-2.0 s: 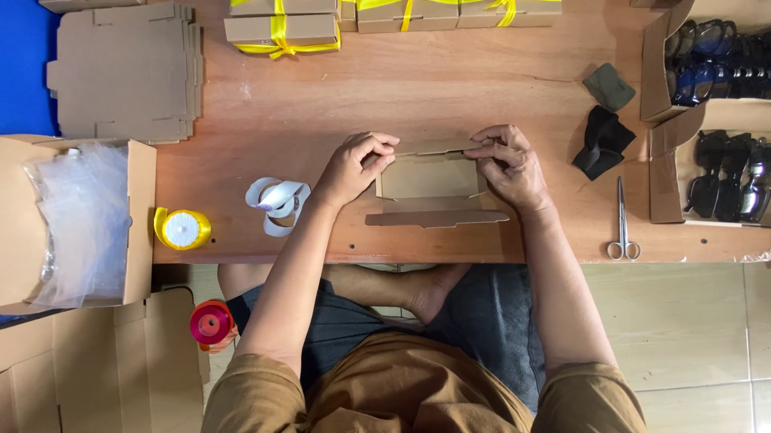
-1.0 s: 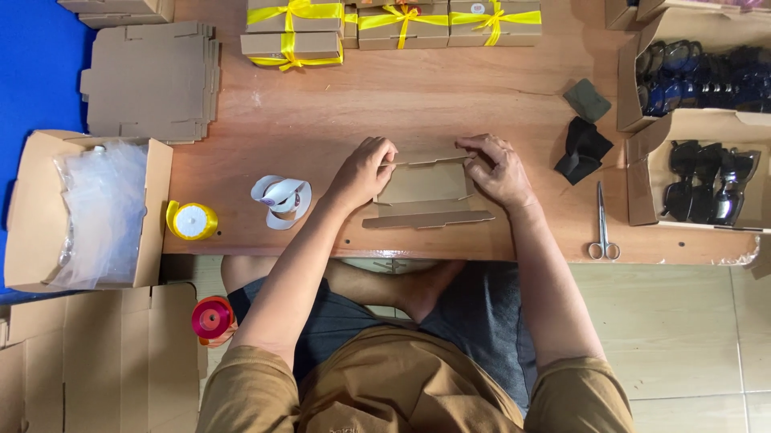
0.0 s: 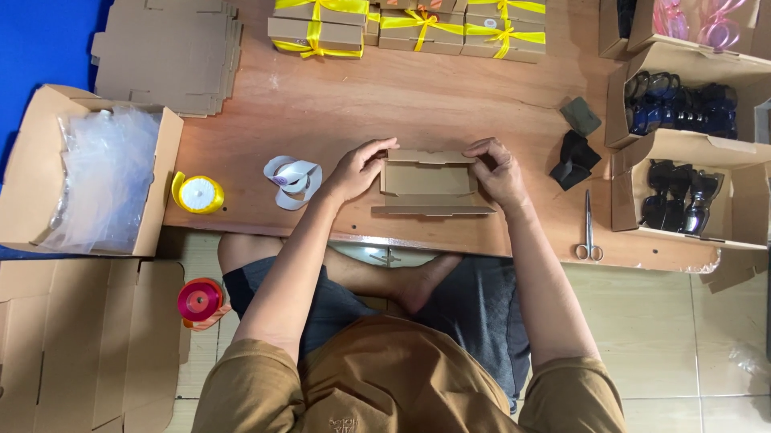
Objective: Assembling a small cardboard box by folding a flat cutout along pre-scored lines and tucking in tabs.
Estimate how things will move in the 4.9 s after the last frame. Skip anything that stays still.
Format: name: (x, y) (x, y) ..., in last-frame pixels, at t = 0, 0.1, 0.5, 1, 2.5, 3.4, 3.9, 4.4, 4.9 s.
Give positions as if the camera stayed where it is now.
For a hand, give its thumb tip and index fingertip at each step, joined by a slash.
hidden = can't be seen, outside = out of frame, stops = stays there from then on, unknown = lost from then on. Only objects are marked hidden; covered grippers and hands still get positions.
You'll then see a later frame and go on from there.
left hand: (379, 164)/(399, 142) (379, 161)/(398, 144) (382, 156)/(394, 150) (390, 160)/(395, 145) (390, 161)/(393, 142) (414, 166)/(410, 155) stops
right hand: (475, 165)/(467, 156) (476, 166)/(468, 157) (475, 164)/(467, 156) (477, 162)/(465, 155) (459, 164)/(458, 144) (452, 171)/(457, 153) (444, 175)/(448, 154) (446, 168)/(447, 157) (436, 170)/(442, 155)

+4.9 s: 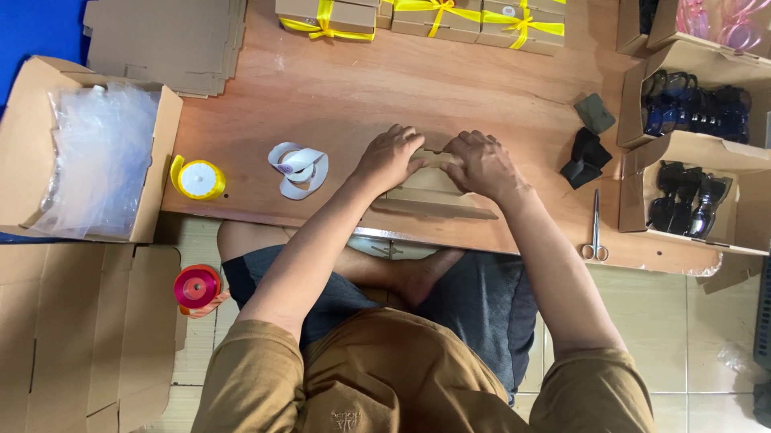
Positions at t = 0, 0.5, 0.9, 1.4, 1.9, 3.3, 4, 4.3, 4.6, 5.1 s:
small brown cardboard box: (431, 182) (429, 188) (427, 191) (425, 195) (419, 196) (450, 217) (464, 232) (470, 222) (459, 152) (455, 158)
left hand: (424, 165)/(419, 150) (421, 163)/(420, 149) (418, 167)/(418, 150) (418, 162)/(414, 159) (423, 158)/(417, 160) (401, 180)/(429, 164) (425, 203)/(440, 180) (415, 191)/(431, 172) (396, 178)/(397, 148) (414, 187)/(408, 155)
right hand: (445, 166)/(451, 150) (441, 168)/(448, 156) (438, 168)/(449, 157) (440, 168)/(450, 162) (441, 170)/(445, 163) (492, 171)/(485, 155) (505, 174)/(500, 171) (525, 161)/(533, 121) (545, 186)/(518, 167) (461, 208)/(459, 208)

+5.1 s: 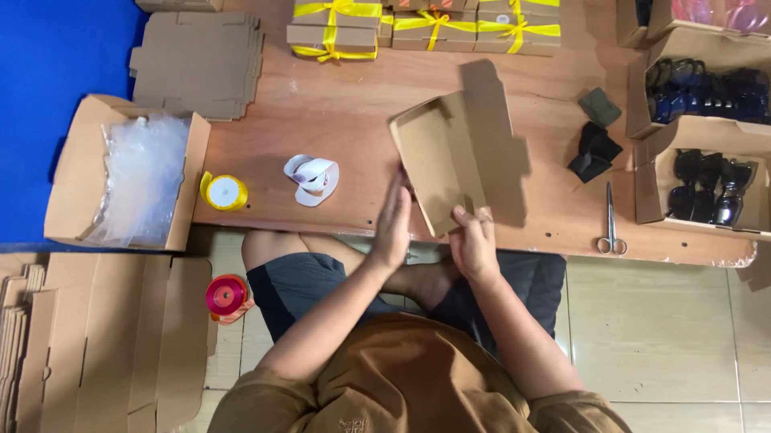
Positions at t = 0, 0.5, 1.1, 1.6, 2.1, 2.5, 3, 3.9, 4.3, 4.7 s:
small brown cardboard box: (455, 156) (446, 157) (439, 164) (440, 157) (438, 149) (439, 151) (440, 143) (429, 140) (438, 149) (435, 151)
left hand: (411, 183)/(408, 155) (389, 156)/(379, 120) (408, 198)/(387, 130) (425, 204)/(401, 140) (420, 188)/(400, 141) (417, 184)/(400, 138) (420, 180)/(393, 128) (402, 162)/(372, 116) stops
right hand: (463, 204)/(462, 204) (462, 212)/(452, 197) (477, 183)/(447, 204) (482, 165)/(489, 163) (445, 189)/(481, 137) (449, 191)/(480, 142) (446, 186)/(485, 136) (470, 177)/(509, 129) (481, 179)/(505, 130) (480, 177)/(504, 129)

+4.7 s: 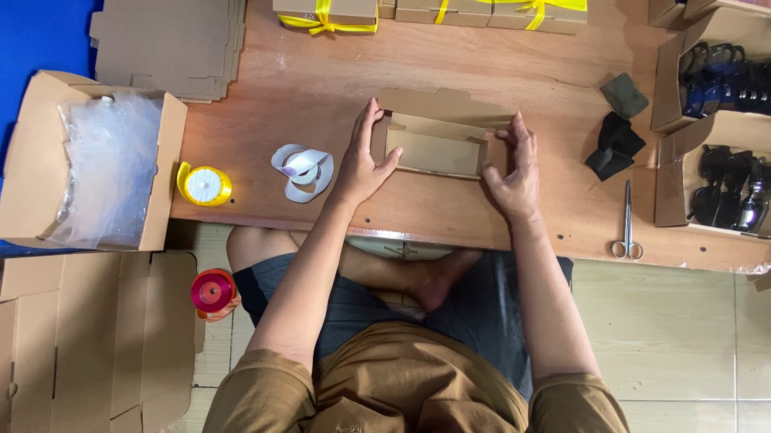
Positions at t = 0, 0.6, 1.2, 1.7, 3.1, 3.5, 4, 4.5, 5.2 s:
small brown cardboard box: (438, 138) (436, 168) (439, 171) (442, 174) (433, 171) (433, 187) stops
left hand: (397, 151)/(372, 100) (394, 139)/(383, 132) (397, 139)/(380, 141) (399, 144)/(381, 145) (391, 144)/(384, 128) (403, 152)/(397, 140) stops
right hand: (487, 166)/(516, 114) (490, 149)/(507, 134) (492, 149)/(507, 140) (489, 152)/(501, 155) (484, 155)/(497, 157) (485, 156)/(481, 162) (468, 156)/(477, 133) (444, 147)/(449, 135) (444, 145)/(445, 144)

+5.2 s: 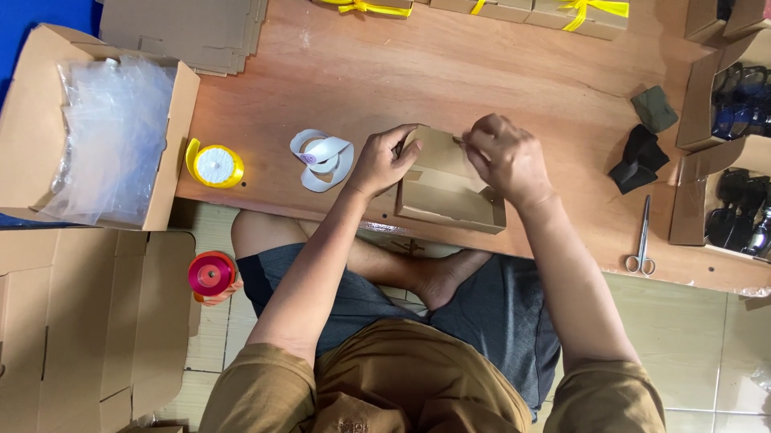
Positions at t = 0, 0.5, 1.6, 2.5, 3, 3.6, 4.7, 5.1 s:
small brown cardboard box: (449, 182) (447, 180) (461, 162) (462, 155) (460, 154) (461, 154) (460, 164) (461, 162)
left hand: (418, 146)/(420, 129) (415, 144)/(416, 128) (422, 149)/(422, 117) (410, 163)/(421, 119) (412, 157)/(418, 128) (412, 153)/(415, 129) (444, 165)/(413, 140) (449, 185)/(428, 145)
right hand: (470, 143)/(471, 142) (462, 162)/(461, 139) (507, 147)/(524, 155) (501, 151)/(526, 136) (495, 150)/(527, 129) (506, 165)/(522, 140) (477, 190)/(515, 159) (477, 186)/(510, 166)

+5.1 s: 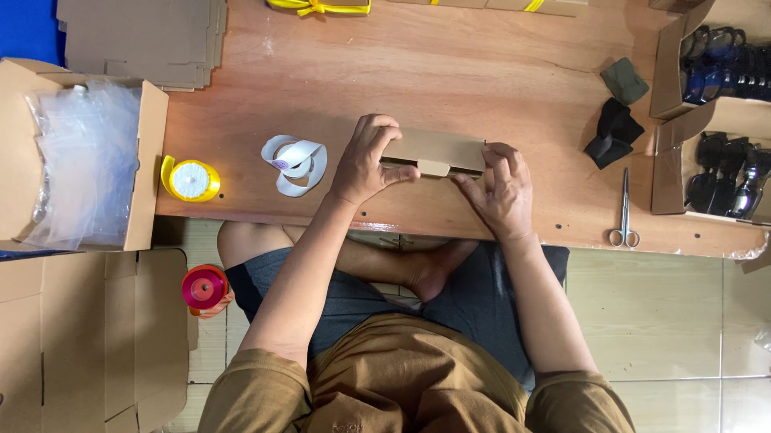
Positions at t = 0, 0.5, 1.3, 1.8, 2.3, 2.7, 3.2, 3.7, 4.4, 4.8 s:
left hand: (424, 178)/(399, 140) (421, 173)/(408, 140) (421, 177)/(395, 136) (418, 158)/(388, 123) (420, 162)/(389, 125) (427, 163)/(391, 108) (429, 165)/(405, 124) (428, 173)/(417, 137) (415, 171)/(419, 145) (414, 173)/(422, 147)
right hand: (453, 176)/(484, 154) (448, 179)/(486, 151) (443, 177)/(476, 144) (445, 178)/(472, 158) (446, 178)/(472, 160) (449, 174)/(476, 152) (458, 173)/(481, 156) (454, 170)/(473, 157) (455, 176)/(470, 168) (457, 177)/(468, 170)

